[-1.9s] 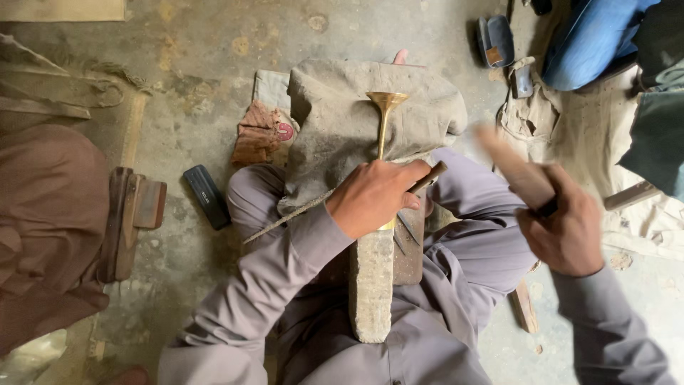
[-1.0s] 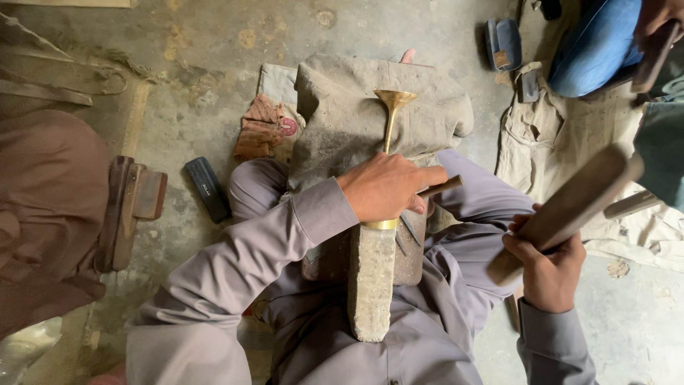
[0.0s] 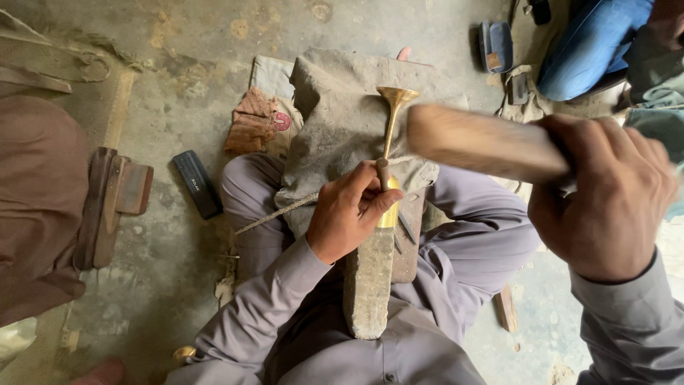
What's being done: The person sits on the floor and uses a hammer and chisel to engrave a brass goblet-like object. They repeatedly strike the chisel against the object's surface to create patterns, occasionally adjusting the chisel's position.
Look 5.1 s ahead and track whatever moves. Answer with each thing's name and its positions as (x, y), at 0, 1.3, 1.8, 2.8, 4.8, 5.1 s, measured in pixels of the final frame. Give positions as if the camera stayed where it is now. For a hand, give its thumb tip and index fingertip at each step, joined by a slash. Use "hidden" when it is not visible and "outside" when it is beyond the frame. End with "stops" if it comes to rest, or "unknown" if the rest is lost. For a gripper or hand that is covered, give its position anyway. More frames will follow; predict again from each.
wooden mallet stick: (492, 145) (493, 214) (538, 169) (537, 174) (562, 320) (562, 320)
engraving chisel with brown shank: (383, 174) (442, 198) (402, 176) (294, 192) (568, 196) (536, 155)
left hand: (401, 193)/(384, 180) (423, 200)/(444, 192) (412, 198)/(393, 178) (321, 198)/(309, 196) unknown
right hand: (552, 165)/(555, 132) (511, 245)/(514, 219) (533, 193)/(553, 172) (510, 217)/(538, 196) (565, 190)/(566, 194) (532, 161)/(535, 165)

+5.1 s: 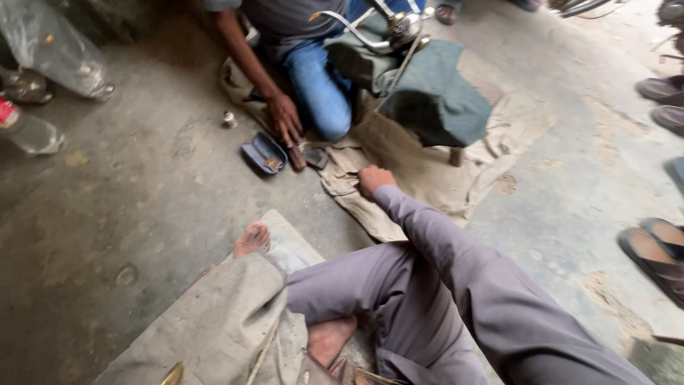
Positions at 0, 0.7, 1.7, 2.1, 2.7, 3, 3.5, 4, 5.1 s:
engraving chisel with brown shank: (354, 174) hidden hidden (252, 232) (171, 316) (161, 324) (166, 325) (175, 312) (149, 296)
flat grey sharpening stone: (314, 156) (334, 141) (217, 259) (213, 283) (210, 301) (194, 314) (191, 321) (192, 321) hidden
left hand: (149, 362)/(145, 362) (122, 373)/(143, 370) (144, 324)/(124, 297) (188, 337)/(174, 293) (182, 350)/(159, 302) (176, 362)/(158, 314) (171, 366)/(153, 319) (176, 372)/(161, 322) (173, 360)/(155, 317)
right hand: (355, 183)/(363, 179) (332, 145)/(339, 126) (217, 297)/(220, 252) (234, 263)/(261, 241) (189, 345)/(181, 329) (180, 337)/(165, 328) (186, 362)/(162, 337) (188, 353)/(195, 324) (156, 333)/(174, 297)

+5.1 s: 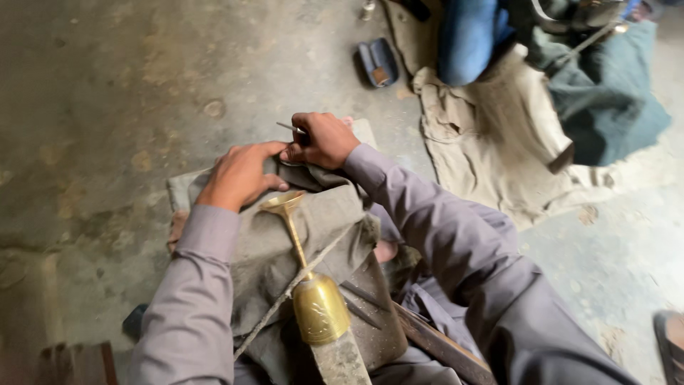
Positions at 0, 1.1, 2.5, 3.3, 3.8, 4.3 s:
engraving chisel with brown shank: (291, 128) (416, 323) (428, 368) (400, 330) (395, 319) (387, 315)
flat grey sharpening stone: hidden (402, 285) (411, 338) (387, 306) stops
left hand: (284, 187)/(286, 147) (326, 276)/(343, 245) (383, 262)/(376, 257) (247, 285)/(240, 273) (284, 302)/(274, 288) (285, 303)/(278, 289)
right hand: (282, 159)/(304, 141) (391, 324)/(416, 291) (403, 366)/(423, 330) (406, 346)/(402, 324) (402, 341)/(395, 318) (395, 321)/(392, 313)

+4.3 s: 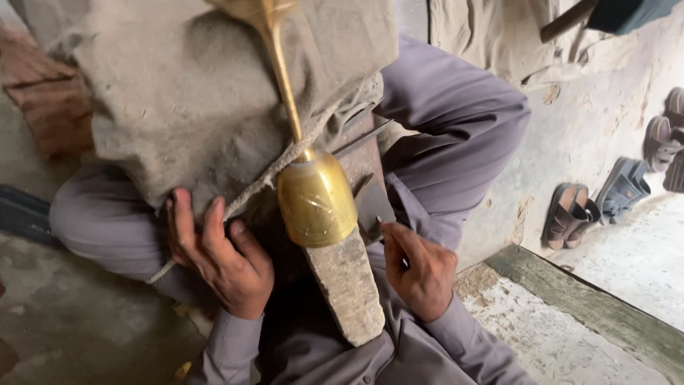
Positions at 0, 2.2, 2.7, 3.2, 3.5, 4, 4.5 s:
right hand: (390, 230)/(389, 222) (391, 245)/(396, 242) (393, 258)/(396, 256) (399, 260)/(403, 257) (405, 251)/(409, 246) (409, 252)/(409, 247) (406, 243)/(407, 241)

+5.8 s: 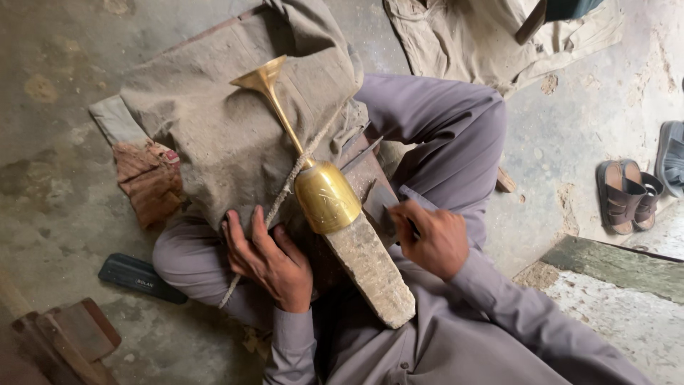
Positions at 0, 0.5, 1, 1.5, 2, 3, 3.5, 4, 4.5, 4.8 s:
engraving chisel with brown shank: hidden (391, 208) (404, 230) hidden hidden hidden (426, 238) (418, 235) (412, 233) (411, 235)
right hand: (399, 224)/(400, 221) (397, 223)/(396, 210) (411, 246)/(406, 228) (402, 230)/(398, 219) (399, 227)/(398, 219) (402, 237)/(400, 227) (402, 230)/(400, 224) (393, 220)/(392, 215) (421, 245)/(415, 227) (417, 249)/(413, 227)

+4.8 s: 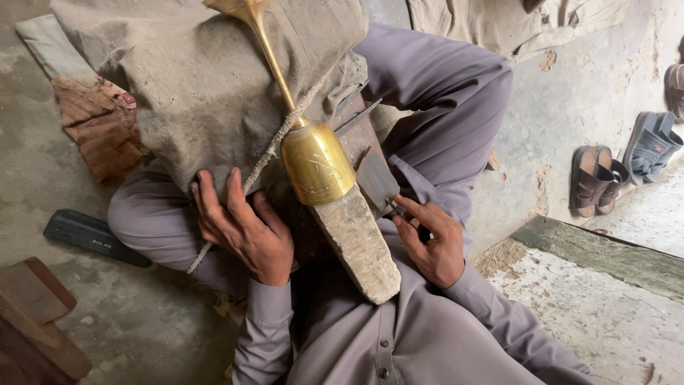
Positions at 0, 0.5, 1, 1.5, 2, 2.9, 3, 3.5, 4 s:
engraving chisel with brown shank: (395, 206) (393, 201) (389, 202) (378, 174) (390, 205) (473, 146) (487, 136) (434, 253) (249, 285)
left hand: (257, 186)/(232, 165) (257, 184)/(232, 163) (256, 186)/(234, 164) (258, 187)/(235, 166) (259, 185)/(238, 162) (256, 189)/(234, 170) (246, 206)/(230, 187) (417, 291)/(403, 268) (257, 296)/(246, 271)
right hand: (399, 222)/(399, 199) (400, 214)/(396, 200) (391, 201)/(389, 189) (390, 198)/(387, 186) (389, 199)/(388, 186) (425, 143)/(419, 127) (456, 143)/(465, 118) (447, 234)/(446, 203) (382, 205)/(381, 186)

